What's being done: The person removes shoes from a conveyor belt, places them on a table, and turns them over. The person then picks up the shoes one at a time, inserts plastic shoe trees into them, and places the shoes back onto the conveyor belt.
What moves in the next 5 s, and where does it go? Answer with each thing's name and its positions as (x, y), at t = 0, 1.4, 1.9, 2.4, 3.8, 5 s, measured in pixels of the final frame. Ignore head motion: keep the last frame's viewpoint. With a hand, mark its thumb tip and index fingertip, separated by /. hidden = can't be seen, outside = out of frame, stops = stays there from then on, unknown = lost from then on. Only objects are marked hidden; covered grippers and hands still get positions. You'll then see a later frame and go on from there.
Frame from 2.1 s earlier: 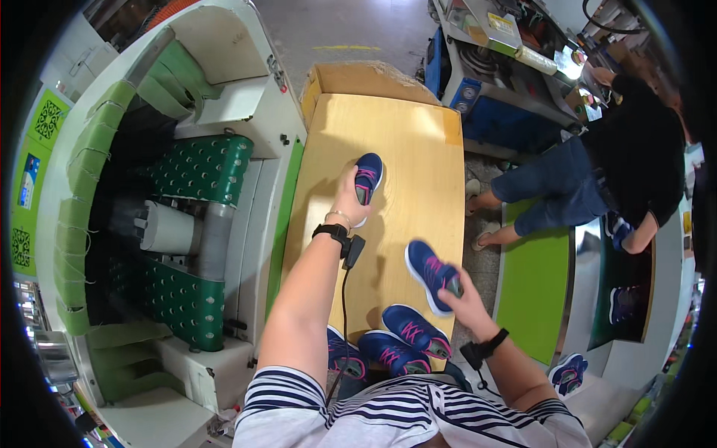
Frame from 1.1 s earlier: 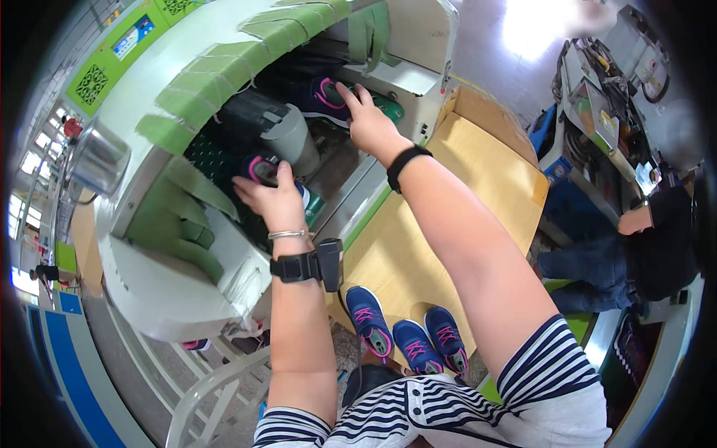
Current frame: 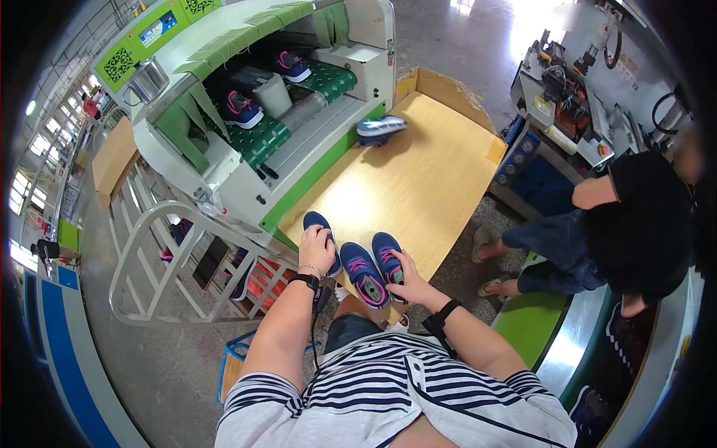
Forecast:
navy sneaker with pink laces: (390, 263) (394, 271) (405, 257) (312, 64) (277, 61) (277, 61)
navy sneaker with pink laces: (381, 130) (381, 130) (381, 175) (249, 125) (226, 103) (226, 103)
navy sneaker with pink laces: hidden hidden hidden (425, 126) (400, 249) (405, 249)
left hand: (329, 241)/(328, 232) (356, 245)/(340, 218) (384, 177)/(369, 164) (259, 121)/(226, 125) (334, 231)/(321, 209) (337, 247)/(319, 225)
right hand: (386, 288)/(393, 251) (398, 218)/(409, 205) (416, 271)/(425, 251) (320, 76)/(328, 53) (402, 272)/(410, 246) (400, 268)/(415, 243)

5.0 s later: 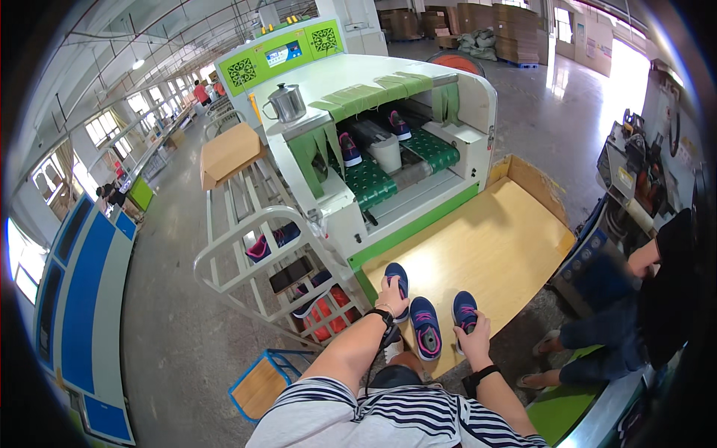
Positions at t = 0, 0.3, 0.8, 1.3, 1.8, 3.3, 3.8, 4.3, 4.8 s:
navy sneaker with pink laces: (466, 316) (466, 315) (467, 318) (464, 311) (466, 316) (466, 236) (414, 135) stops
navy sneaker with pink laces: hidden hidden (460, 253) (460, 253) (456, 250) (408, 187) (370, 162) stops
navy sneaker with pink laces: hidden hidden hidden hidden hidden (494, 209) (494, 209) (509, 244) (451, 320)
left hand: (407, 300)/(397, 276) (407, 299)/(398, 275) (409, 303)/(400, 278) (404, 298)/(392, 274) (447, 278)/(442, 254) (411, 203)/(395, 195) (402, 213)/(385, 189) (407, 294)/(410, 279) (411, 289)/(401, 273)
right hand: (456, 331)/(476, 313) (456, 330)/(477, 312) (459, 334)/(479, 316) (454, 327)/(474, 309) (457, 333)/(477, 315) (467, 253)/(491, 232) (434, 176)/(448, 157) (505, 275)/(527, 260) (454, 349)/(470, 326)

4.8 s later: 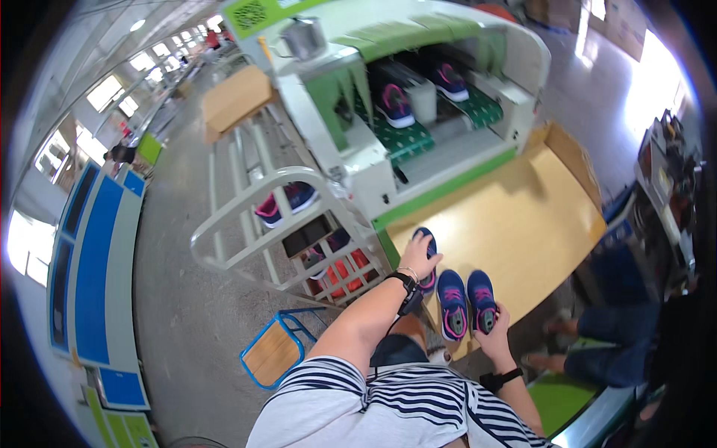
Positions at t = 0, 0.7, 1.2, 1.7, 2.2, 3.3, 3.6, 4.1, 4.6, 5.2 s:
left hand: (436, 254)/(426, 234) (318, 352)/(316, 348) (317, 333)/(312, 328) (303, 356)/(299, 356) (312, 345)/(309, 343) (311, 351)/(309, 351) (311, 351)/(309, 350) unknown
right hand: (477, 326)/(496, 302) (486, 314)/(505, 293) (491, 314)/(507, 291) (491, 310)/(508, 288) (490, 309)/(510, 287) (487, 308)/(508, 290) stops

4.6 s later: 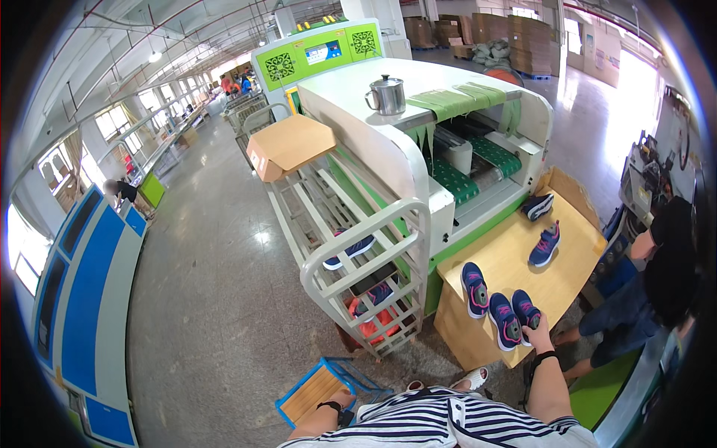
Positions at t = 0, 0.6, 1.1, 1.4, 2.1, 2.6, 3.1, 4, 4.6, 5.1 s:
navy sneaker with pink laces: (544, 245) (544, 245) (544, 245) (544, 245) (544, 245) (544, 245) (544, 245) (544, 245) (544, 245) (549, 226)
navy sneaker with pink laces: hidden hidden hidden hidden hidden hidden (540, 229) (540, 229) (544, 247) (583, 228)
right hand: (524, 330)/(539, 312) (523, 330)/(538, 311) (524, 330)/(539, 312) (524, 330)/(539, 311) (523, 329)/(538, 311) (523, 330)/(538, 312) (519, 325)/(534, 309) (523, 312)/(534, 308) (524, 302)/(531, 279) (571, 264)/(579, 257)

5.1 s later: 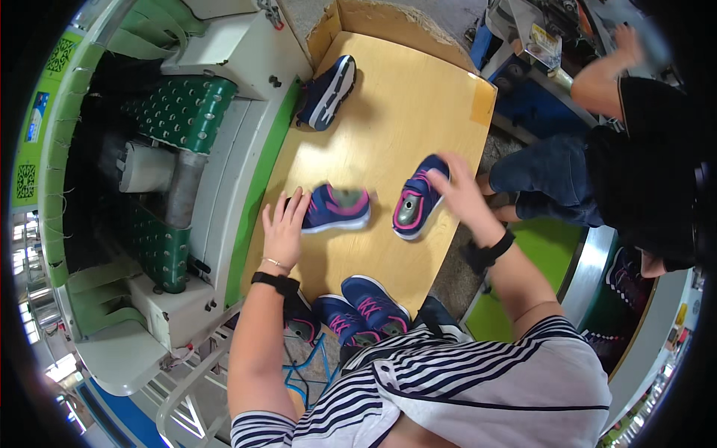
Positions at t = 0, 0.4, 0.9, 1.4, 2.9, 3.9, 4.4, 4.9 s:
navy sneaker with pink laces: (375, 306) (375, 306) (375, 306) (375, 306) (375, 306) (375, 306) (339, 271) (142, 143)
navy sneaker with pink laces: (327, 93) (327, 93) (327, 93) (327, 93) (325, 90) (370, 226) stops
navy sneaker with pink laces: (333, 208) (323, 252) (331, 256) (137, 286) (109, 231) stops
navy sneaker with pink laces: (420, 197) (400, 209) (398, 247) (182, 128) (134, 114) stops
navy sneaker with pink laces: hidden hidden (366, 113) (366, 113) (324, 228) (278, 252) (192, 299) (102, 235)
left hand: (293, 226)/(299, 191) (356, 229)/(307, 228) (359, 247)/(320, 224) (173, 280)/(157, 266) (321, 261)/(306, 228) (303, 258)/(264, 242) (203, 301)/(185, 274) (179, 267)/(145, 269)
right hand: (430, 181)/(444, 153) (396, 216)/(423, 177) (399, 254)/(422, 216) (211, 163)/(214, 92) (308, 148)/(303, 123) (403, 306)/(407, 271) (369, 276)/(364, 228) (204, 148)/(189, 116)

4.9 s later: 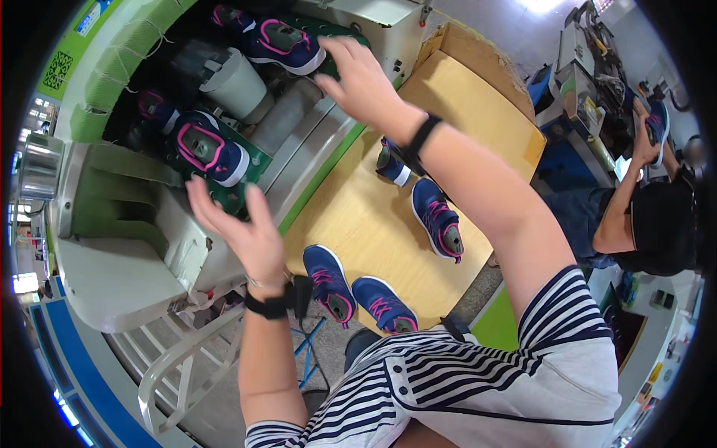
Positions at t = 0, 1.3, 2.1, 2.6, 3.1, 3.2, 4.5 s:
navy sneaker with pink laces: (384, 306) (384, 306) (384, 306) (384, 306) (384, 306) (384, 306) (417, 293)
navy sneaker with pink laces: (328, 283) (328, 283) (328, 283) (328, 283) (333, 279) (334, 280) (386, 289)
navy sneaker with pink laces: (437, 218) (450, 227) (306, 43) (272, 33) stops
navy sneaker with pink laces: (393, 160) (355, 210) (232, 159) (208, 158) (191, 119) stops
navy sneaker with pink laces: hidden hidden (468, 153) (437, 182) (450, 232) (449, 232) (444, 269)
left hand: (254, 186)/(202, 175) (355, 227)/(322, 192) (235, 154)/(187, 148) (212, 142)/(162, 150) (351, 308)/(342, 295) (348, 304)/(335, 290) (411, 311)/(423, 265)
right hand: (325, 83)/(327, 47) (446, 261)/(466, 227) (322, 67)/(337, 23) (454, 206)/(453, 175) (439, 232)/(468, 216) (432, 231)/(467, 216) (441, 273)/(454, 250)

